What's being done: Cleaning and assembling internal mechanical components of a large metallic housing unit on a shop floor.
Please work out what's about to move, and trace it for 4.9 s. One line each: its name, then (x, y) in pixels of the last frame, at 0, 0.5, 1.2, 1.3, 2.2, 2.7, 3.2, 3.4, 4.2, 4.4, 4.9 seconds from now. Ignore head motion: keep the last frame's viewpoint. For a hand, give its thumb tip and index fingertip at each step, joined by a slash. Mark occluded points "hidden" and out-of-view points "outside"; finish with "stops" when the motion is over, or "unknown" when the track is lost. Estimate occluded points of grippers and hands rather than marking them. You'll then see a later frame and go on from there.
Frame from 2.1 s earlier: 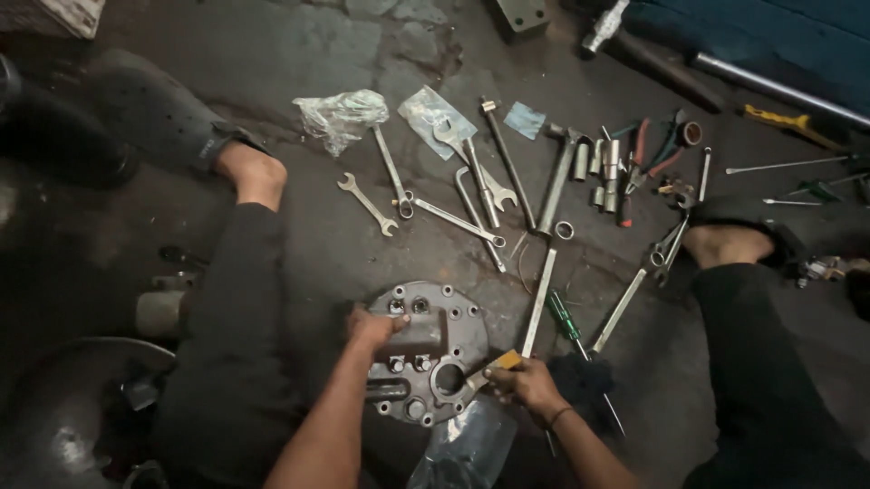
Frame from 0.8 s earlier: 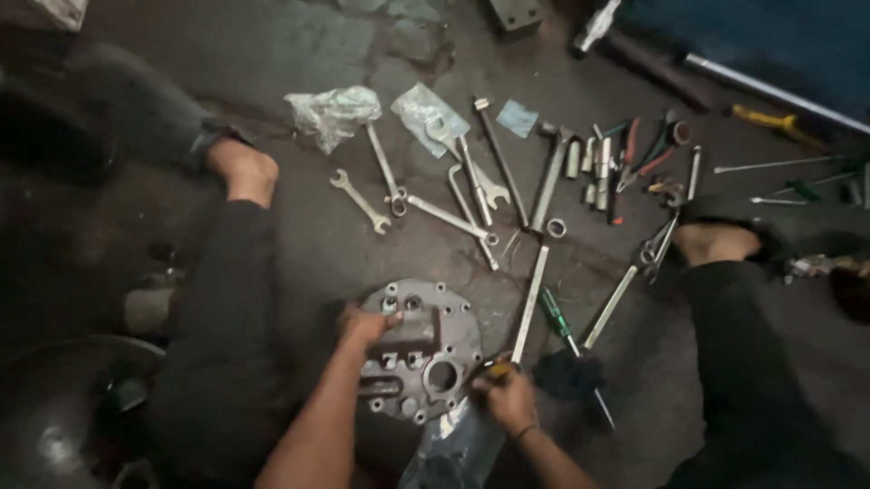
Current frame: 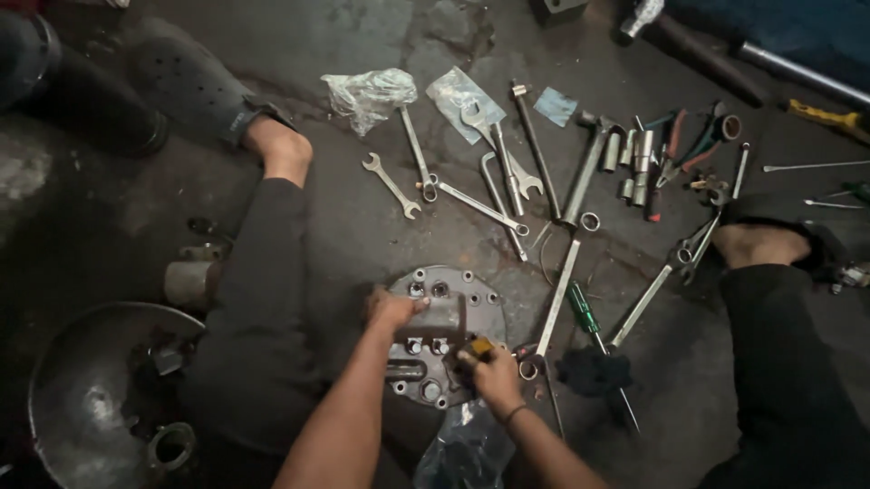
small brush with yellow handle: (474, 353) (474, 359) (477, 363) (467, 367) hidden hidden (420, 409) (414, 407) (409, 408) (409, 410) (418, 397)
left hand: (426, 303)/(379, 293) (426, 305)/(380, 291) (424, 308)/(379, 293) (423, 306)/(374, 292) (402, 270)/(377, 290) (405, 273)/(378, 291) (397, 265)/(383, 288) (393, 263)/(384, 289) (394, 265)/(380, 291) (397, 266)/(382, 291) (430, 269)/(406, 278)
right hand: (456, 364)/(461, 360) (456, 359)/(461, 362) (455, 362)/(455, 374) (455, 367)/(459, 377) (397, 370)/(392, 364) (410, 363)/(408, 353) (430, 410)/(415, 393) (427, 411)/(411, 390) (410, 408)/(410, 394) (412, 414)/(413, 397) (429, 410)/(423, 386)

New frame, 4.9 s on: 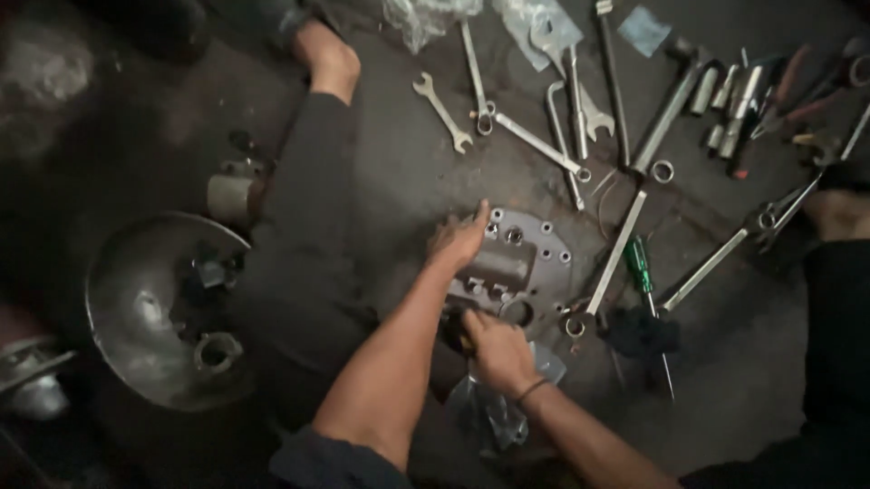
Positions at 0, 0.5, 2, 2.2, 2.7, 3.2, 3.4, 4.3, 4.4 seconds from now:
small brush with yellow handle: (464, 334) (473, 337) (672, 205) (660, 210) (621, 246) (598, 249) (582, 249) (591, 238) (597, 240)
left hand: (485, 204)/(456, 214) (479, 200)/(458, 222) (481, 270)/(464, 234) (469, 236)/(463, 236) (484, 264)/(479, 222) (484, 262)/(460, 229) (480, 257)/(458, 235) (489, 259)/(469, 227) (492, 258)/(473, 228)
right hand: (474, 349)/(470, 324) (478, 351)/(470, 323) (643, 192)/(649, 187) (629, 214)/(630, 202) (590, 250)/(591, 242) (572, 243)/(568, 241) (563, 242)/(558, 242) (568, 233)/(580, 234) (574, 235)/(582, 237)

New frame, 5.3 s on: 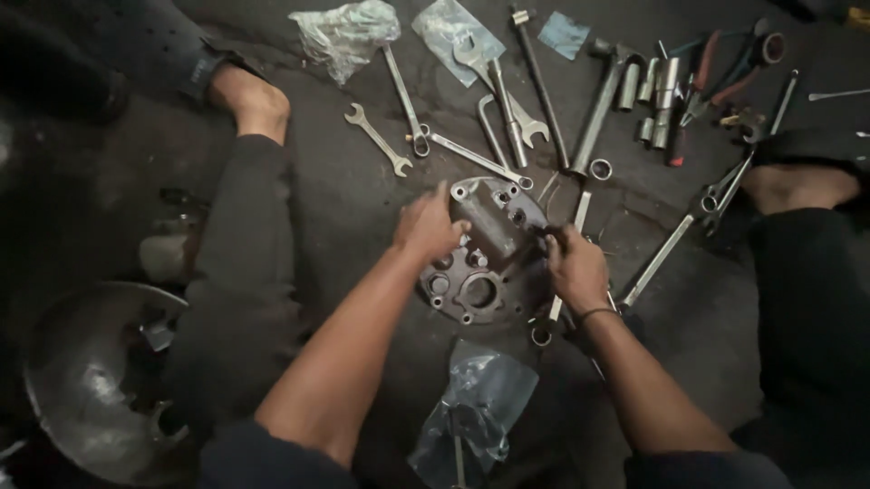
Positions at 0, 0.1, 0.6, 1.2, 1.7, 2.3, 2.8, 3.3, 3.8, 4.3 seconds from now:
small brush with yellow handle: (548, 242) (549, 260) (566, 305) (533, 291) (559, 279) (548, 246) stops
dark cloth rag: (607, 339) (607, 339) (607, 339) (607, 339) (607, 339) (538, 197) (530, 224) (532, 244) (513, 196) (533, 207)
left hand: (467, 226)/(443, 186) (466, 244)/(440, 193) (444, 278)/(449, 224) (446, 285)/(446, 221) (441, 274)/(445, 222) (439, 267)/(446, 221) (435, 261)/(444, 221) (438, 257)/(443, 221) (440, 285)/(444, 222) (438, 255)/(444, 223)
right hand: (548, 240)/(555, 235) (545, 250)/(549, 243) (559, 282)/(549, 264) (530, 286)/(533, 285) (539, 290)/(558, 281) (550, 206)/(553, 188) (534, 234)/(535, 227) (525, 262)/(537, 245) (513, 213)/(525, 199) (536, 223)/(548, 218)

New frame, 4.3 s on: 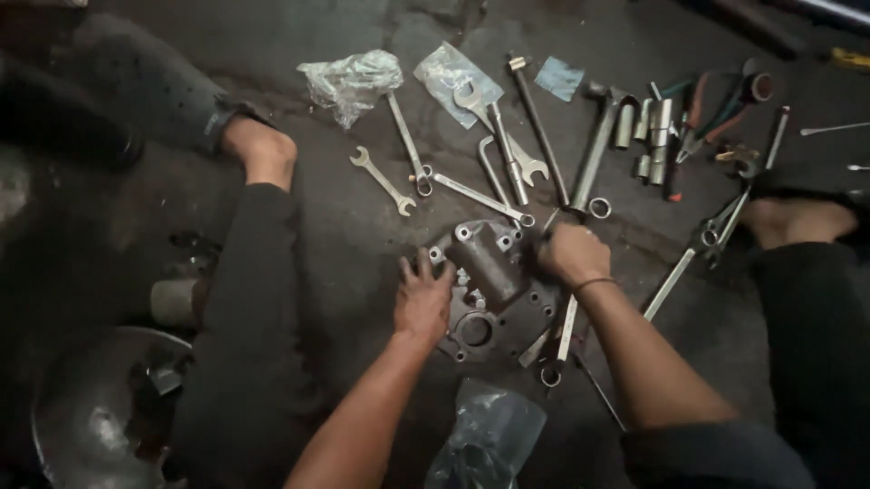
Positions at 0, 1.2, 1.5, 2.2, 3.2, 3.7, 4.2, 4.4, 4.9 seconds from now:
dark cloth rag: (536, 253) (468, 220) (542, 227) (547, 278) (519, 371) (493, 373) (533, 271) (531, 270) (526, 261)
right hand: (539, 262)/(550, 256) (476, 227)/(477, 219) (539, 234)/(554, 220) (540, 290)/(563, 282) (535, 362)/(537, 354) (510, 374)/(515, 358) (518, 284)/(524, 261) (537, 285)/(527, 261) (514, 293)/(516, 261)

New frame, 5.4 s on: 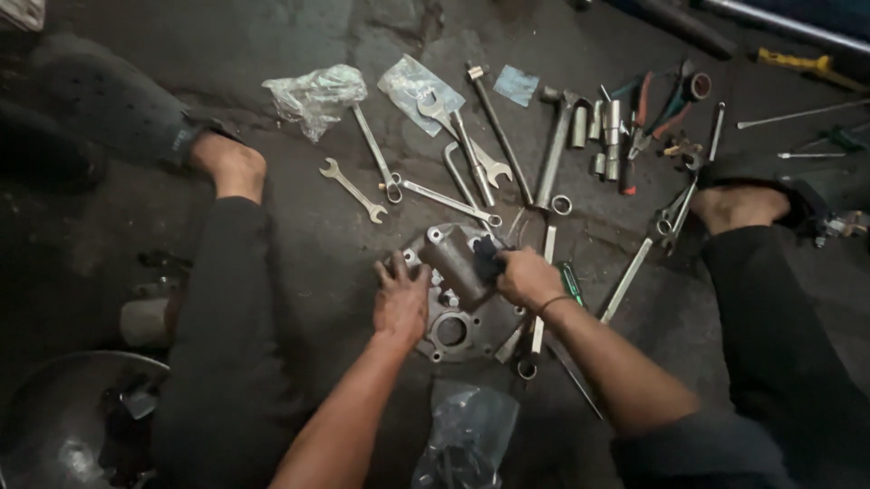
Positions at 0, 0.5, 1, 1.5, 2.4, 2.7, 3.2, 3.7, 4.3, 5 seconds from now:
dark cloth rag: (488, 259) (495, 259) (508, 248) (474, 243) (464, 371) (508, 278) (420, 344) (421, 327) (415, 283) (419, 364)
left hand: (418, 297)/(425, 266) (417, 297)/(423, 268) (416, 303)/(424, 267) (419, 298)/(426, 266) (418, 296)/(423, 266) (416, 296)/(423, 265) (414, 250)/(406, 245) (415, 241)/(405, 246) stops
right hand: (502, 274)/(497, 256) (487, 298)/(489, 265) (524, 265)/(507, 251) (487, 276)/(478, 245) (479, 357)/(489, 338) (512, 298)/(517, 275) (426, 370)/(416, 341) (440, 360)/(432, 330) (406, 341)/(401, 323) (423, 395)/(423, 385)

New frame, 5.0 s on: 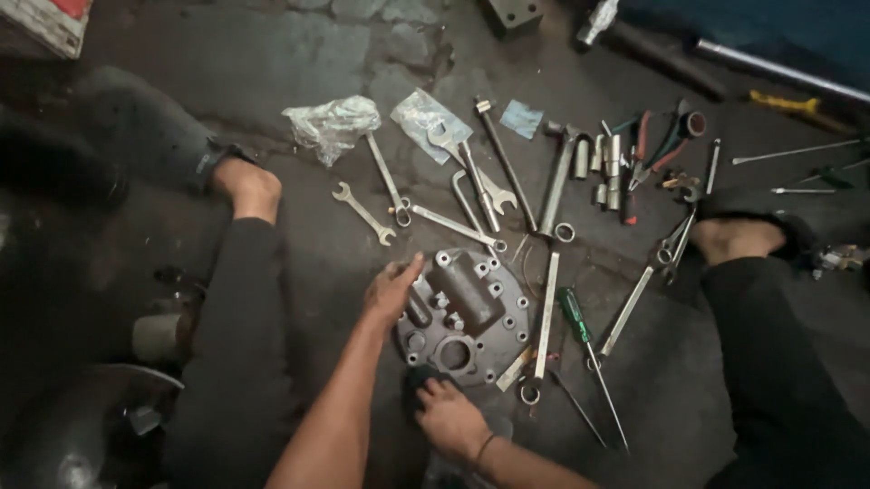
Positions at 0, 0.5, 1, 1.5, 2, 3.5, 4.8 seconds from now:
round gray metal housing cover: (462, 316) (465, 316) (463, 315) (459, 317) (462, 321) (437, 336) (446, 340)
dark cloth rag: (423, 384) (443, 370) (439, 363) (425, 266) (549, 327) (578, 308) (532, 302)
left hand: (419, 257)/(408, 265) (423, 261)/(407, 268) (418, 259)/(409, 267) (411, 254)/(404, 259) (409, 288)/(404, 307) (481, 375)/(489, 352) (415, 331)/(367, 359)
right hand: (427, 415)/(427, 406) (444, 413)/(442, 403) (454, 409)/(436, 374) (419, 301)/(425, 295) (567, 315)/(569, 320) (599, 303)/(592, 302) (528, 304)/(547, 291)

